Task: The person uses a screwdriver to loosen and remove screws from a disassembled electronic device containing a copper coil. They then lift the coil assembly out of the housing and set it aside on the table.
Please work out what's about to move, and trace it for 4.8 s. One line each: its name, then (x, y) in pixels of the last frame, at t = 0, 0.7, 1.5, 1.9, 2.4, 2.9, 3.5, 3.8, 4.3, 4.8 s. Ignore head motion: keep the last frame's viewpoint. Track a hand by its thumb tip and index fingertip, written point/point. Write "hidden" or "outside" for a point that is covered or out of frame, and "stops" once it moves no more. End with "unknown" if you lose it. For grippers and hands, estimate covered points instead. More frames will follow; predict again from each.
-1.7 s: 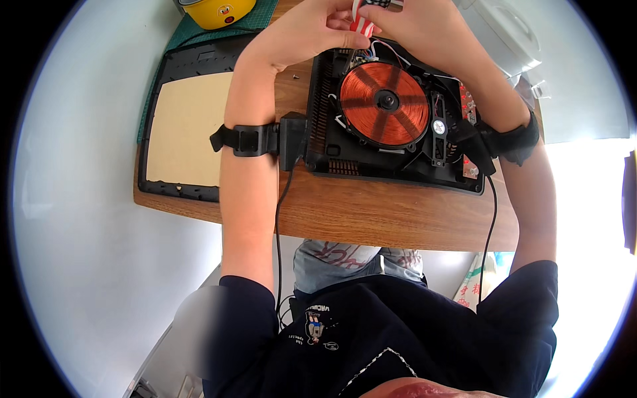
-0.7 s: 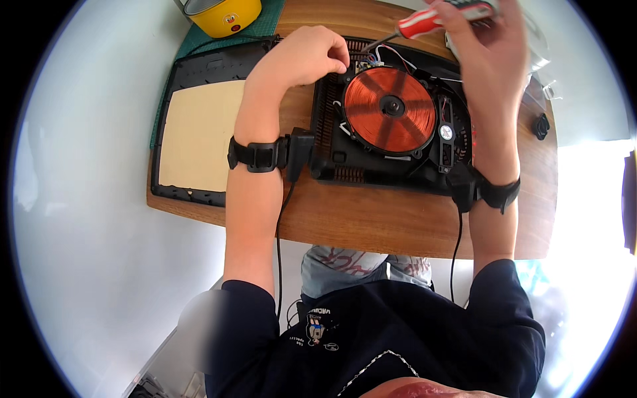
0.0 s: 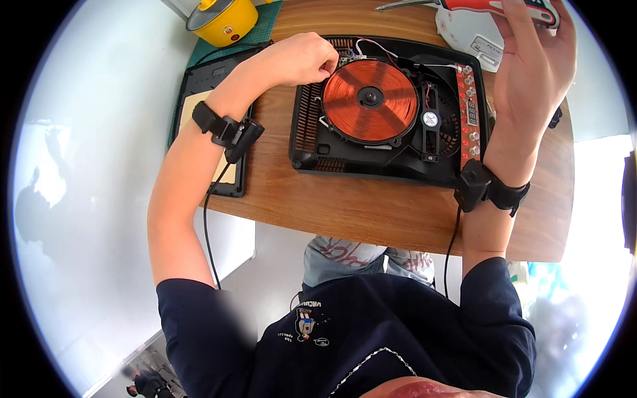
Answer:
stars-and-stripes handled screwdriver: (470, 4) (458, 6) (454, 9) (436, 11) (380, 39) (387, 40) (388, 45) (404, 45) (502, 48) (508, 123)
left hand: (325, 71)/(322, 69) (321, 71)/(320, 69) (319, 71)/(320, 69) (324, 72)/(325, 72) (328, 74)/(328, 70) (336, 79)/(326, 72) (339, 72)/(332, 67) stops

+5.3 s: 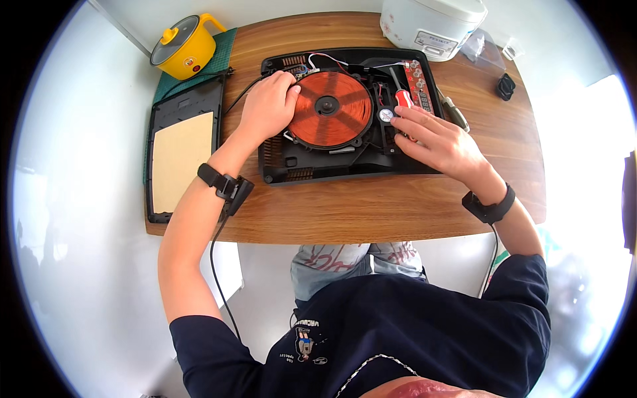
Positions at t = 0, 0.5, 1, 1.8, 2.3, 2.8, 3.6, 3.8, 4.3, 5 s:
left hand: (296, 88)/(290, 87) (297, 87)/(292, 85) (298, 86)/(293, 84) (293, 87)/(289, 84) (292, 86)/(288, 84) (293, 86)/(289, 84) (290, 84)/(288, 83) (276, 77)/(284, 76) stops
right hand: (416, 144)/(408, 139) (423, 148)/(398, 139) (351, 140)/(335, 93) (337, 149)/(320, 108) (335, 149)/(319, 110) (335, 149)/(319, 109) (333, 149)/(319, 107) (333, 148)/(319, 107) (333, 145)/(320, 104) (337, 145)/(320, 108)

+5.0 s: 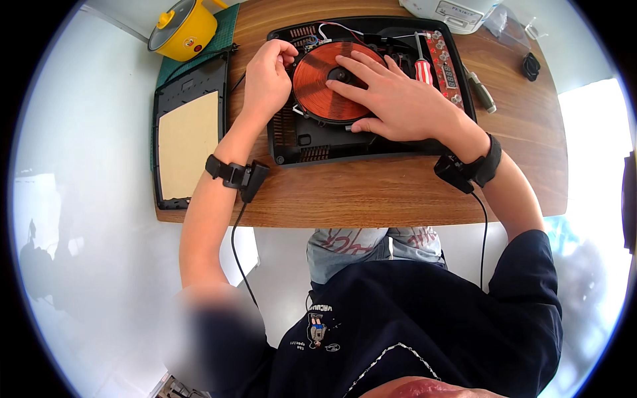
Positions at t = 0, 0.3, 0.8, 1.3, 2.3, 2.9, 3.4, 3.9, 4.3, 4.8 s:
stars-and-stripes handled screwdriver: (424, 73) (424, 73) (424, 73) (424, 73) (421, 78) (372, 5) (311, 5) (282, 21) (274, 33) (272, 36)
left hand: (279, 54)/(291, 49) (282, 60)/(296, 50) (282, 58)/(296, 49) (281, 56)/(287, 53) (286, 57)/(298, 50) (296, 61)/(302, 50) (303, 56)/(307, 49) (300, 60)/(304, 49) (295, 63)/(303, 44) (292, 61)/(299, 49)

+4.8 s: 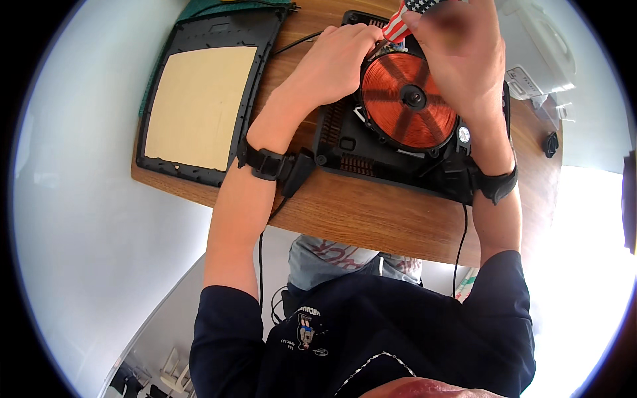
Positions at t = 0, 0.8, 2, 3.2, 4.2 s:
stars-and-stripes handled screwdriver: (399, 25) (380, 23) (388, 20) (388, 20) (393, 23)
right hand: (416, 15)/outside outside outside outside outside

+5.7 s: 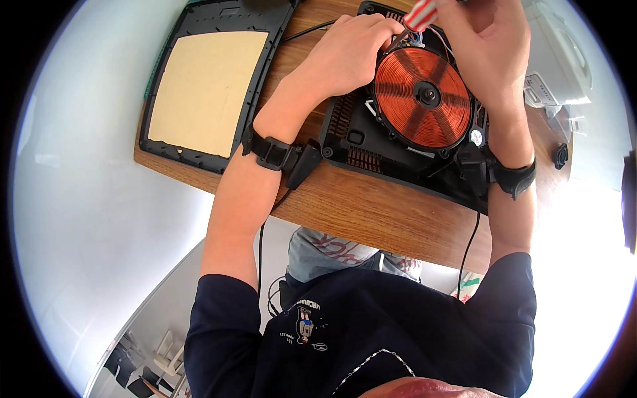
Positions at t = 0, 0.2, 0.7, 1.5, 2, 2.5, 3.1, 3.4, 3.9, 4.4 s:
stars-and-stripes handled screwdriver: (422, 13) (416, 16) (423, 19) (479, 38) (533, 77) (527, 78) (509, 78) (508, 78) (520, 80) (557, 95)
small metal screw: hidden hidden hidden (390, 42) (369, 18) (348, 29) (328, 42) (320, 48) (320, 48) hidden
left hand: (377, 47)/(397, 34) (377, 46)/(397, 33) (372, 45)/(397, 34) (379, 48)/(395, 34) (361, 19)/(366, 12) (309, 18)/(310, 15) (293, 27)/(301, 23) (292, 20)/(296, 17) (284, 2)/outside (411, 79)/(419, 29)
right hand: outside outside (442, 4)/outside (501, 34)/(535, 5) (564, 89)/(573, 76) (556, 85)/(568, 72) (538, 80)/(551, 61) (537, 80)/(551, 62) (547, 85)/(561, 68) (587, 106)/(602, 96)

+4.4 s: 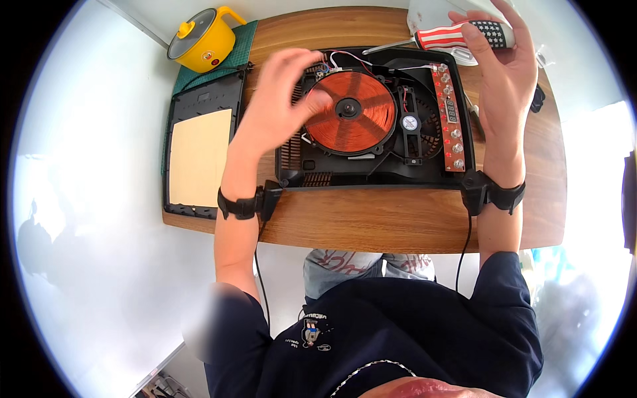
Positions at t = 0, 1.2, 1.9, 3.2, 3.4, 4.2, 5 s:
stars-and-stripes handled screwdriver: (442, 38) (462, 33) (462, 31) (438, 44) (429, 48) (448, 61) (450, 58)
round copper induction coil: (348, 109) (347, 106) (338, 88) (353, 95) (354, 94) (358, 95) (360, 94)
left hand: (326, 104)/(317, 61) (353, 156)/(362, 103) (335, 125)/(334, 81) (330, 117)/(311, 76) (338, 128)/(310, 75) (360, 144)/(319, 83) (359, 145)/(327, 77)
right hand: (470, 22)/outside (497, 23)/outside (501, 22)/outside (462, 29)/outside (450, 30)/outside (457, 40)/(468, 3) (460, 34)/(475, 8)

